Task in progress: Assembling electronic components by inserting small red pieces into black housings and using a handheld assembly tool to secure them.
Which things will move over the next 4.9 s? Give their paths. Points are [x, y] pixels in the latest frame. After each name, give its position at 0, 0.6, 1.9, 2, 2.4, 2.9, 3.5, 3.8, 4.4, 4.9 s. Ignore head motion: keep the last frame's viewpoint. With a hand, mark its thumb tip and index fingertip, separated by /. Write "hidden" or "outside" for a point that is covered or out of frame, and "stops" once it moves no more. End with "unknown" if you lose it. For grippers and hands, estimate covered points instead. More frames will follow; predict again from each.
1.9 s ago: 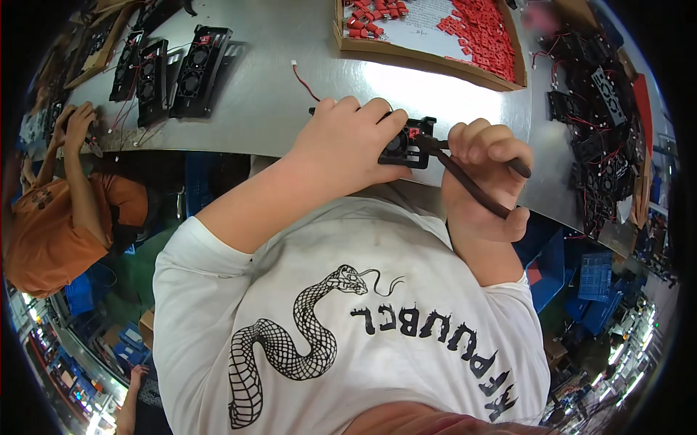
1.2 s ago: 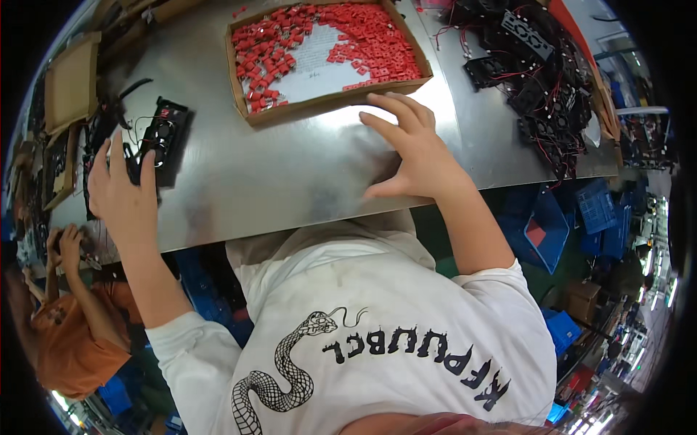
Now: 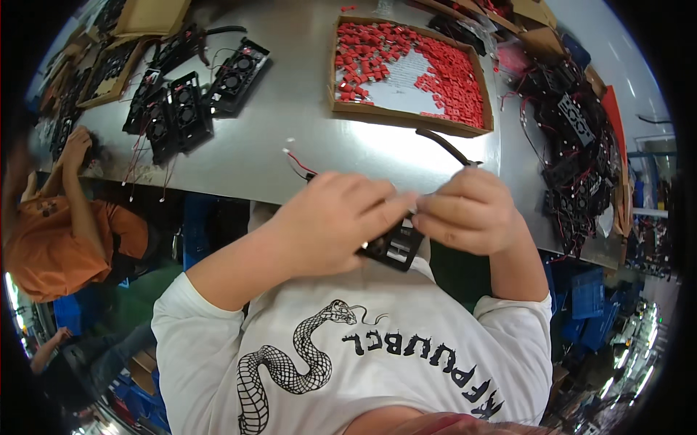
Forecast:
black fan housing with wires: [370, 226] [312, 175] [350, 177] [349, 179] [338, 177] [346, 184] stops
left hand: [363, 254]/[409, 203] [325, 201]/[319, 152] [362, 213]/[358, 153] [362, 213]/[359, 155] [355, 208]/[355, 158] [358, 211]/[363, 164] [356, 215]/[360, 167] [360, 210]/[365, 164] stops
right hand: [431, 224]/[422, 223] [394, 84]/[389, 74] [383, 182]/[402, 179] [382, 180]/[400, 177] [386, 184]/[391, 173] [388, 177]/[390, 166] [404, 101]/[410, 98] [406, 94]/[411, 90] [390, 188]/[386, 179] [392, 187]/[387, 176]

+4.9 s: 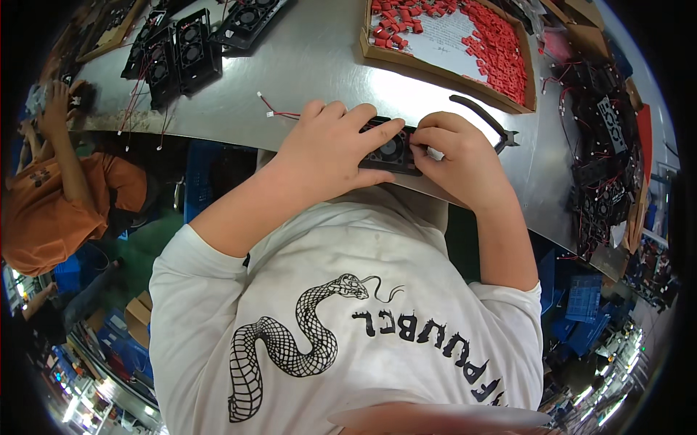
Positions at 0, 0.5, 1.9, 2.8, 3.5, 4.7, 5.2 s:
dark-handled cutting pliers: [490, 128] [490, 128] [494, 157] [490, 157] [523, 165] [505, 176] [480, 174]
black fan housing with wires: [370, 144] [371, 145] [392, 149] [389, 153] [394, 153] [392, 160] [394, 164]
small flat red cap: [414, 142] [413, 144] [429, 150] [425, 153] [428, 152] hidden [428, 163]
left hand: [383, 175]/[399, 126] [383, 178]/[400, 128] [398, 180]/[417, 136] [395, 180]/[418, 136] [395, 181]/[418, 136] [390, 188]/[424, 154] [397, 196]/[421, 150]
right hand: [423, 150]/[419, 138] [425, 157]/[418, 142] [568, 169]/[512, 140] [545, 160]/[477, 123] [526, 164]/[454, 130] [538, 200]/[481, 184] [540, 253]/[509, 142]

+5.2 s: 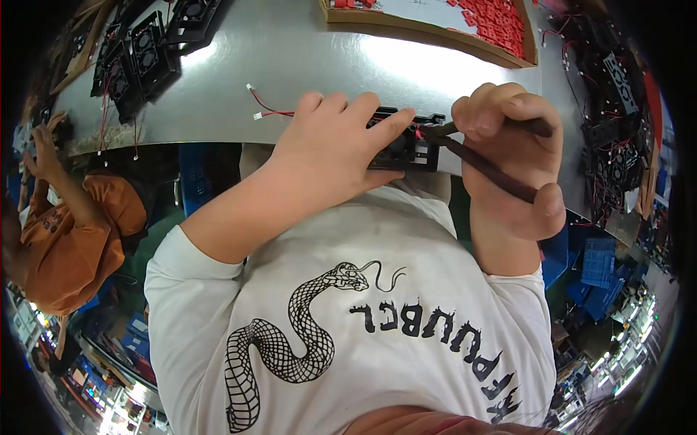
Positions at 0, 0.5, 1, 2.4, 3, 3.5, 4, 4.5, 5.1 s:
dark-handled cutting pliers: [477, 147] [469, 149] [511, 162] [485, 169] [500, 90] [487, 96] stops
black fan housing with wires: [379, 138] [379, 139] [379, 143] [380, 140] [149, 60] [124, 83] stops
black fan housing with wires: hidden hidden hidden hidden [618, 144] [608, 116] [494, 80] [501, 98] [412, 260]
left hand: [389, 173]/[410, 118] [391, 173]/[410, 120] [385, 178]/[413, 131] [388, 171]/[413, 123] [162, 50]/[132, 15] [270, 101]/[274, 60] [443, 168]/[482, 144] [372, 167]/[396, 132] [423, 235]/[459, 177]
right hand: [554, 246]/[511, 105] [543, 232]/[501, 104] [545, 208]/[473, 180] [560, 241]/[541, 155] [474, 125]/[499, 77] [595, 120]/[612, 129] [487, 71]/[499, 41] [501, 114]/[508, 69] [422, 190]/[395, 130]

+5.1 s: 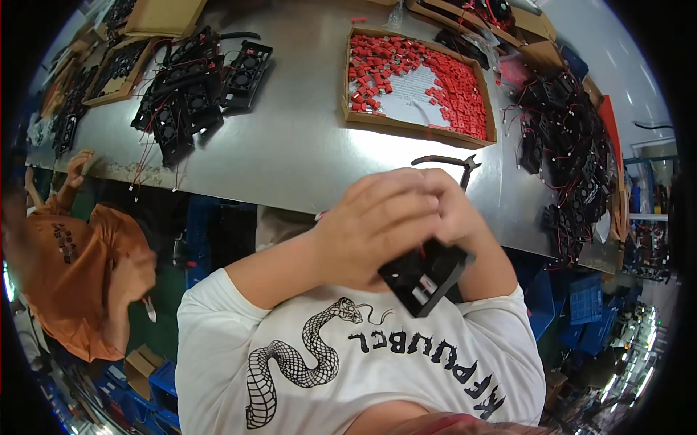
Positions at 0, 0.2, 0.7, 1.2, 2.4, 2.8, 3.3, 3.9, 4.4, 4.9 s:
black fan housing with wires: [414, 261] [375, 209] [329, 180] [342, 184] [365, 195] [365, 198] [363, 195] [369, 198] [366, 206] [394, 214]
small red switch piece: hidden hidden [388, 87] [439, 117] [381, 193] [381, 196] [383, 194] [385, 197] [386, 200] hidden
small flat red cap: hidden hidden hidden hidden hidden hidden hidden hidden [400, 188] [377, 187]
left hand: [415, 269]/[435, 223] [384, 231]/[387, 171] [343, 203]/[345, 154] [353, 215]/[343, 158] [362, 227]/[357, 171] [361, 228]/[359, 173] [360, 230]/[360, 175] [367, 231]/[363, 177] [368, 236]/[362, 182] [338, 224]/[339, 169]
right hand: [413, 238]/[394, 201] [379, 175]/[377, 144] [397, 97]/[393, 86] [432, 131]/[437, 122] [397, 210]/[405, 202] [387, 206]/[387, 191] [389, 200]/[389, 192] [433, 105]/[427, 97] [407, 187]/[399, 174] [363, 204]/[362, 197]

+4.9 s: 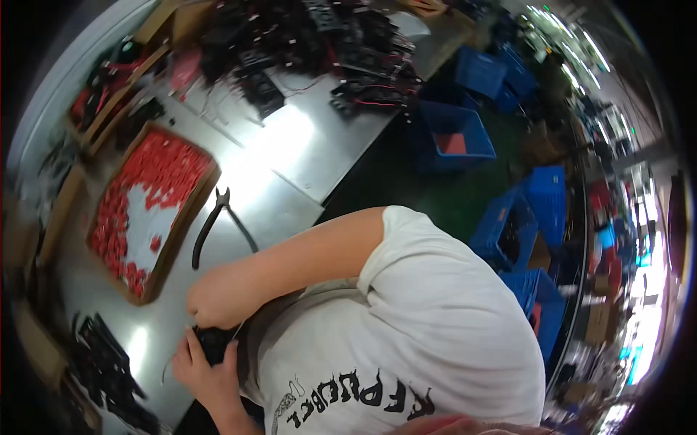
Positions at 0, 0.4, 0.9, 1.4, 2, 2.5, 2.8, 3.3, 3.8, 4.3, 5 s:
dark-handled cutting pliers: [221, 223] [221, 223] [212, 226] [249, 246] [233, 280] [225, 287] [233, 291] [216, 302] [213, 296] [242, 269] [242, 273]
black fan housing with wires: [215, 341] [213, 336] [209, 341] [216, 330] [231, 315] stops
small flat red cap: [213, 302] [210, 311] [206, 321] [216, 311] [234, 290] stops
left hand: [235, 345]/[187, 327] [232, 342]/[186, 323] [223, 351]/[182, 329] [235, 345]/[190, 322] [255, 323]/[212, 300] [254, 324]/[209, 302] [254, 323]/[209, 301] [255, 323]/[212, 300] [255, 324]/[212, 300] [261, 323]/[213, 301] [261, 321]/[214, 301]
right hand: [222, 322]/[218, 316] [219, 317]/[212, 313] [255, 278]/[204, 254] [259, 262]/[240, 252] [229, 287]/[228, 300] [207, 306]/[219, 304] [202, 308]/[209, 306] [186, 329]/[206, 319] [175, 318]/[199, 318] [258, 243]/[190, 257] [267, 248]/[207, 273]

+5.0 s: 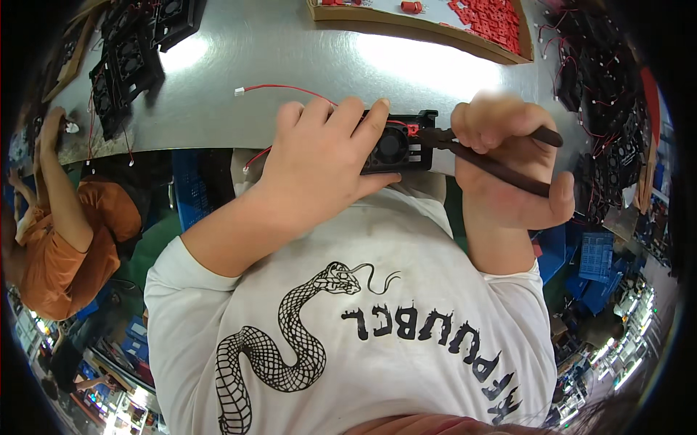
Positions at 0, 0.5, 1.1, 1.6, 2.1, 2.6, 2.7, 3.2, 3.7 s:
dark-handled cutting pliers: [485, 150] [423, 201] [489, 172] [475, 168] [488, 168] [484, 143] [480, 147] [484, 137] [471, 180]
black fan housing with wires: [374, 142] [357, 150] [375, 147] [378, 150] [374, 148] [376, 143] [374, 142] [376, 143] [381, 142]
left hand: [385, 176]/[384, 109] [366, 169]/[386, 121] [378, 181]/[389, 115] [383, 183]/[392, 118] [376, 181]/[400, 123] [372, 173]/[387, 106] [372, 173]/[387, 107] [377, 175]/[387, 111] [385, 175]/[391, 109]
right hand: [575, 208]/[513, 124] [474, 247]/[423, 246] [574, 275]/[537, 138] [555, 267]/[503, 131] [564, 245]/[475, 214] [584, 208]/[542, 96] [577, 216]/[540, 111] [591, 195]/[543, 81] [514, 279]/[512, 188]

